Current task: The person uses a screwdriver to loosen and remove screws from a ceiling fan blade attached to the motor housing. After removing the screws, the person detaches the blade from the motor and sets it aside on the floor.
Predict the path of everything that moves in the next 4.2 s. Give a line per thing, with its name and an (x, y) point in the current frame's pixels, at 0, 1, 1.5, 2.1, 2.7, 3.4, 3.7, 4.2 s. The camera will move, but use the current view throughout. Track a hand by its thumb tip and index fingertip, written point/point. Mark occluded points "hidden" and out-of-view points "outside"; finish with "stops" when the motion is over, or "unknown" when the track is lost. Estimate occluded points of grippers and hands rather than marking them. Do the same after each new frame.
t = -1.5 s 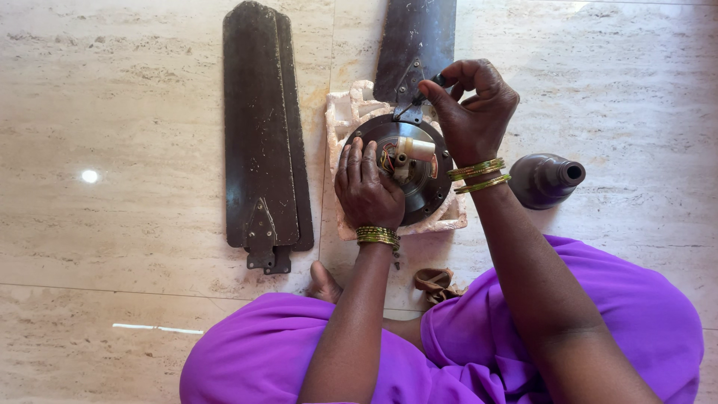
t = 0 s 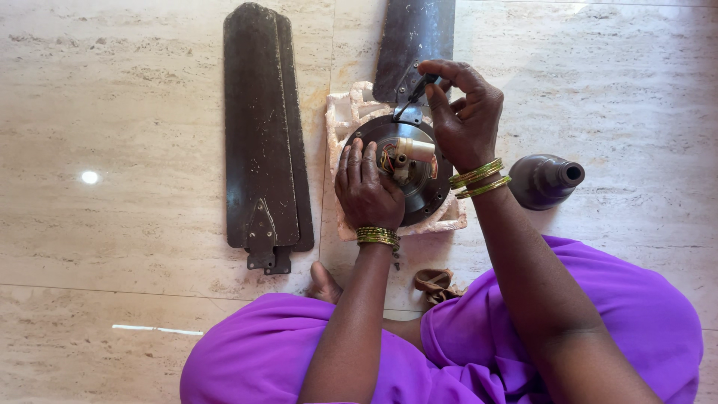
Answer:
black-handled screwdriver: (416, 93) (472, 100) (450, 111) (448, 112) (444, 112) (443, 111) (444, 111) (454, 99)
left hand: (379, 172)/(370, 141) (371, 167)/(368, 143) (394, 123)/(395, 113) (391, 123)/(392, 120) (392, 117)/(379, 117) (386, 120)/(380, 119) (344, 98)/(342, 106) (375, 244)/(369, 241)
right hand: (424, 89)/(423, 66) (458, 88)/(461, 88) (440, 103)/(445, 98) (433, 104)/(442, 101) (424, 111)/(439, 101) (423, 111)/(438, 99) (423, 110)/(438, 99) (432, 96)/(441, 93)

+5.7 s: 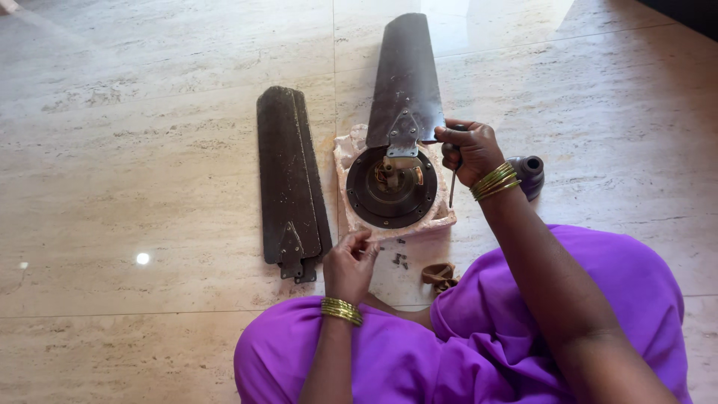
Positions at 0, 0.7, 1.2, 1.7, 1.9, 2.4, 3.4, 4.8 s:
dark brown fan blade: (406, 85) (308, 136) (258, 164) (286, 152) (294, 157) (301, 158) (297, 164) (297, 164)
black-handled screwdriver: (454, 164) (432, 218) hidden hidden hidden (520, 216) (490, 217) (490, 217)
round fan motor with capacitor: (390, 186) (390, 186) (390, 186) (390, 186) (390, 186) (390, 186) (390, 186) (390, 162)
small brown cloth: (439, 276) (439, 276) (439, 276) (439, 276) (439, 276) (439, 276) (432, 232) hidden
left hand: (379, 244)/(370, 234) (344, 220)/(316, 192) (292, 210)/(282, 201) (277, 210)/(271, 205) (277, 220)/(273, 214) (282, 218)/(275, 212) (370, 248)/(363, 228) (388, 242)/(379, 223)
right hand: (438, 129)/(434, 123) (410, 204)/(406, 188) (473, 177)/(452, 170) (472, 188)/(457, 183) (469, 197)/(457, 192) (458, 222)/(463, 210) (437, 229)/(436, 220) (427, 139)/(407, 113)

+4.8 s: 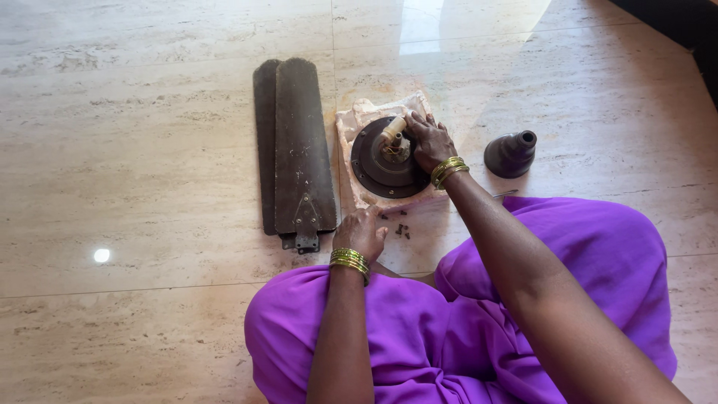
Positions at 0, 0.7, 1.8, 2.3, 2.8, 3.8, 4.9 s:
left hand: (387, 230)/(378, 212) (386, 229)/(379, 209) (314, 199)/(307, 192) (322, 200)/(319, 193) (333, 199)/(331, 192) (391, 239)/(376, 188) (395, 238)/(378, 191)
right hand: (424, 140)/(406, 116) (422, 180)/(415, 146) (355, 153)/(351, 132) (360, 179)/(346, 160) (381, 217)/(381, 176) (435, 157)/(424, 137) (379, 132)/(368, 125)

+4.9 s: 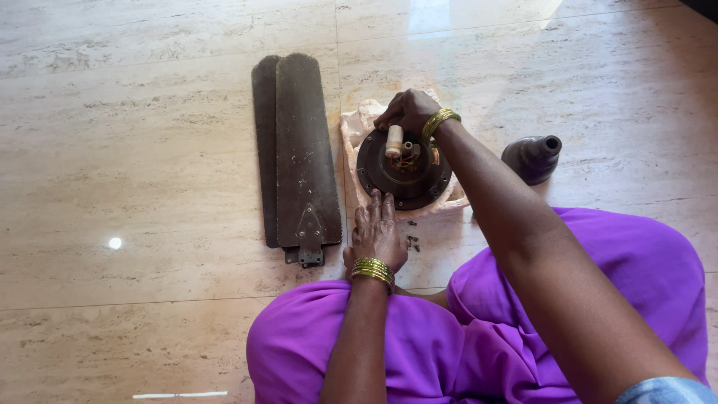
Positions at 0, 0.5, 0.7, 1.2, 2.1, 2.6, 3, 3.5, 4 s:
round fan motor with capacitor: (404, 164) (404, 165) (406, 163) (405, 161) (415, 157) (418, 159) (412, 160) (401, 165) (401, 165)
small brown cloth: (383, 123) (395, 120) (417, 121) (446, 160) hidden hidden hidden (408, 188) (410, 143)
left hand: (404, 242)/(386, 193) (405, 245)/(388, 192) (406, 245)/(389, 191) (405, 239)/(389, 188) (363, 198)/(347, 189) (363, 199)/(350, 190) (372, 201)/(359, 194) (379, 204)/(368, 197) (380, 204)/(370, 195)
right hand: (388, 127)/(377, 119) (400, 122)/(397, 119) (418, 119)/(417, 119) (447, 166)/(447, 156) (369, 177)/(374, 173) (379, 134)/(386, 144) (374, 184)/(370, 177) (416, 199)/(403, 190) (411, 141)/(413, 127)

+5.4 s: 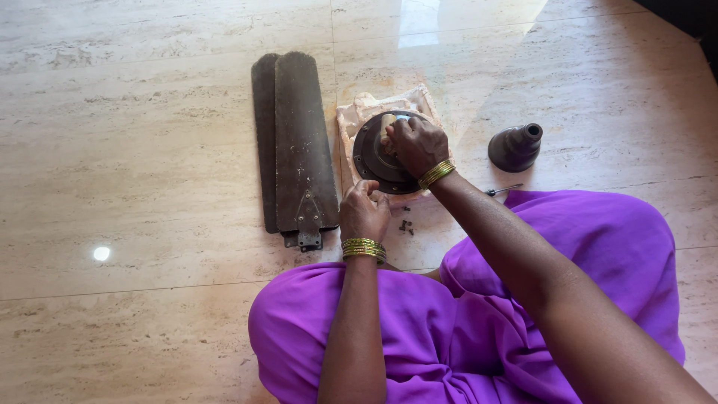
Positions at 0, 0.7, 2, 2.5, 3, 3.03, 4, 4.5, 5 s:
small brown cloth: (389, 137) (423, 164) hidden hidden hidden hidden hidden hidden hidden
left hand: (383, 197)/(373, 185) (384, 197)/(374, 185) (383, 199)/(381, 164) (399, 206)/(393, 160) (397, 203)/(389, 159) (396, 203)/(389, 159) (385, 201)/(385, 153) (388, 205)/(379, 149) (386, 192)/(392, 147)
right hand: (387, 127)/(401, 130) (426, 158)/(436, 141) (418, 164)/(421, 136) stops

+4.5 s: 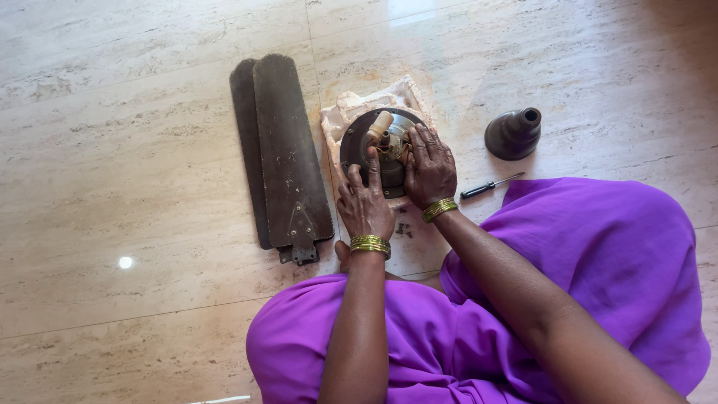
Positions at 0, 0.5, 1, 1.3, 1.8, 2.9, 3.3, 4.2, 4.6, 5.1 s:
left hand: (386, 202)/(369, 147) (382, 191)/(383, 144) (393, 196)/(399, 148) (391, 195)/(399, 150) (390, 193)/(392, 154) (388, 180)/(373, 167) (397, 182)/(391, 177) (391, 183)/(378, 162) (384, 181)/(372, 161) (388, 183)/(366, 151)

